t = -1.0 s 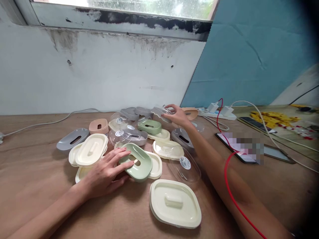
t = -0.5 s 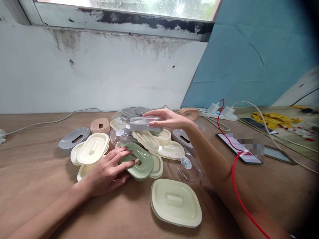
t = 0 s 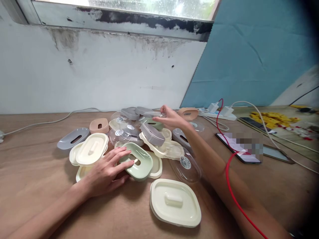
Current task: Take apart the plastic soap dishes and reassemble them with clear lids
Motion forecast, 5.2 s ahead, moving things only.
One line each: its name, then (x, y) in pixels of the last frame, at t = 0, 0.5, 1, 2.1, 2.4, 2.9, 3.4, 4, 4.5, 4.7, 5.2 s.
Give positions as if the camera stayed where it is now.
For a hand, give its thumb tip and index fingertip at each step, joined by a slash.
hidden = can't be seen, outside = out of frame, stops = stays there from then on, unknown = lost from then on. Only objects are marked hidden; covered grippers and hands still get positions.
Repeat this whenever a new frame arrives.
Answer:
green slotted soap dish insert: (137, 161) (136, 160) (136, 161) (132, 154) (129, 151) (127, 153) (138, 144) (133, 130) (135, 130) (134, 132) (134, 134)
cream soap dish base: (92, 148) (92, 148) (92, 148) (92, 148) (92, 148) (88, 152) (110, 140) (105, 133) (125, 174) (125, 168) (126, 172)
cream soap dish base: (175, 202) (175, 202) (175, 202) (175, 202) (175, 202) (168, 202) (156, 166) (145, 149) (142, 149) stops
clear lid with sticker: (187, 168) (187, 168) (187, 168) (187, 168) (187, 168) (188, 162) (171, 143) (165, 136) (161, 135) stops
grey slotted soap dish insert: (181, 138) (181, 138) (181, 138) (186, 139) (173, 129) stops
grey slotted soap dish insert: (153, 134) (153, 136) (141, 124) (148, 112) stops
cream soap dish base: (75, 155) (75, 155) (75, 155) (75, 155) (75, 155) (76, 156) hidden hidden (101, 134) stops
cream soap dish base: (83, 173) (83, 173) (83, 173) (83, 173) (83, 173) (99, 168) (115, 157) (115, 145) (110, 144) stops
cream soap dish base: (152, 146) (152, 146) (152, 146) (152, 146) (152, 146) (152, 146) (146, 129) (146, 123) stops
left hand: (125, 172)/(134, 163) (125, 171)/(134, 162) (124, 171)/(134, 163) (124, 166)/(131, 153) (123, 162)/(127, 150) (99, 170)/(92, 143) (120, 159)/(116, 135) (114, 139)/(104, 128) (124, 193)/(129, 165) (123, 186)/(130, 157) (120, 191)/(122, 154)
right hand: (153, 119)/(159, 114) (147, 137)/(156, 135) (149, 130)/(152, 125) (181, 135)/(185, 128) (164, 126)/(161, 118) (178, 226)/(150, 162) (144, 165)/(140, 135) (138, 138)/(138, 131) (142, 139)/(140, 130) (140, 142)/(141, 135) (141, 144)/(141, 127)

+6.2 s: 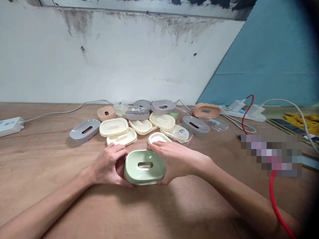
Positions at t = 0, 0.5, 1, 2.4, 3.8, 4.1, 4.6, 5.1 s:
clear lid with sticker: (181, 134) (181, 134) (181, 134) (198, 138) (143, 163) (144, 163) (144, 163) (145, 166)
grey slotted soap dish insert: (195, 125) (195, 125) (195, 125) (195, 125) (195, 125) (195, 125) (196, 123) (210, 124)
left hand: (133, 188)/(130, 159) (133, 190)/(133, 158) (128, 176)/(138, 151) (130, 179)/(138, 149) (134, 180)/(136, 149) (134, 182)/(138, 148) (134, 182)/(138, 148) (132, 181)/(140, 151)
right hand: (157, 179)/(152, 159) (152, 190)/(149, 161) (140, 183)/(142, 147) (186, 145)/(177, 122) (149, 186)/(134, 149) (160, 162)/(146, 134) (192, 126)/(194, 121) (161, 166)/(149, 141)

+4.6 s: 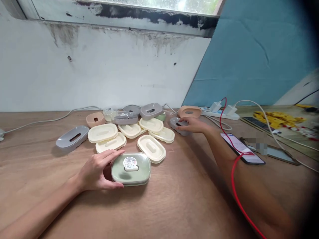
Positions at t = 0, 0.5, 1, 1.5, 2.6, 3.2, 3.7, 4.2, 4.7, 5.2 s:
green slotted soap dish insert: (131, 169) (132, 172) (125, 173) (125, 178) (191, 138) (188, 144) (193, 146) stops
clear lid with sticker: (131, 165) (132, 167) (126, 169) (129, 168) (193, 133) (189, 139) (198, 142) (195, 141) stops
left hand: (122, 185)/(125, 151) (120, 184)/(127, 154) (120, 185)/(123, 149) (117, 173)/(123, 159) (121, 171)/(118, 172) (122, 169)/(119, 173) stops
right hand: (176, 127)/(178, 123) (144, 166)/(135, 144) (131, 194)/(116, 152) (130, 197)/(124, 162) (194, 138)/(189, 130) (182, 148)/(182, 134) (186, 143)/(188, 134) (176, 132)/(180, 124) (166, 134)/(167, 126) (166, 135)/(164, 125)

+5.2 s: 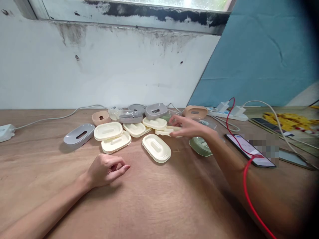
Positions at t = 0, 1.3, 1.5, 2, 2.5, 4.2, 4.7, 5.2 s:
grey slotted soap dish insert: hidden (183, 125) (183, 125) (154, 146) (132, 167) stops
cream soap dish base: (168, 131) (132, 172) (132, 169) (135, 169) (134, 182) hidden hidden hidden
left hand: (126, 166)/(124, 169) (129, 187)/(132, 150) (128, 183)/(131, 148) (128, 183)/(127, 144) (130, 187)/(132, 148) (128, 180)/(131, 148) (128, 179)/(130, 147) (128, 176)/(131, 147)
right hand: (171, 135)/(170, 125) (181, 130)/(183, 122) (182, 129)/(183, 121) (161, 156)/(151, 136) (141, 180)/(127, 156) unknown

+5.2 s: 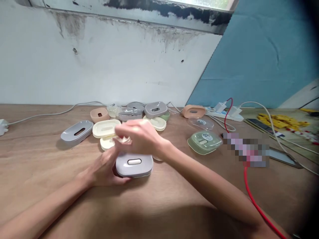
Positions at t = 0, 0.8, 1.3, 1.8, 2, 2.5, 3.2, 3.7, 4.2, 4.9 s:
clear lid with sticker: (131, 112) (136, 110) (132, 127) (129, 161) (136, 170) (131, 156) (130, 155) (130, 157) (130, 157) (132, 155)
left hand: (127, 173)/(130, 145) (128, 178)/(131, 145) (130, 178)/(122, 135) unknown
right hand: (116, 141)/(117, 140) (138, 109)/(139, 107) (142, 133)/(138, 132) (137, 171)/(136, 160) (136, 180)/(126, 158) (135, 178)/(123, 147) (134, 180)/(120, 149) (132, 180)/(119, 151) (133, 178)/(121, 150) (130, 178)/(122, 149)

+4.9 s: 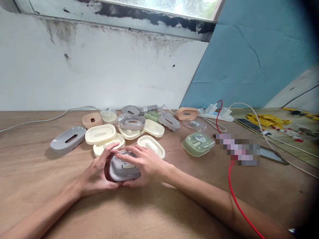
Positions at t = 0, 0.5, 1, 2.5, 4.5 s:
cream soap dish base: (151, 145) (151, 145) (151, 145) (151, 145) (133, 177)
grey slotted soap dish insert: (124, 167) (125, 167) (124, 167) (175, 155) (179, 144)
clear lid with sticker: (125, 161) (127, 161) (126, 161) (174, 149) (179, 140)
left hand: (119, 181)/(119, 144) (120, 179)/(118, 143) (120, 179)/(116, 141) (112, 154)/(111, 142) (122, 179)/(126, 153)
right hand: (125, 186)/(116, 155) (126, 182)/(117, 153) (128, 185)/(115, 152) (171, 148)/(163, 138) unknown

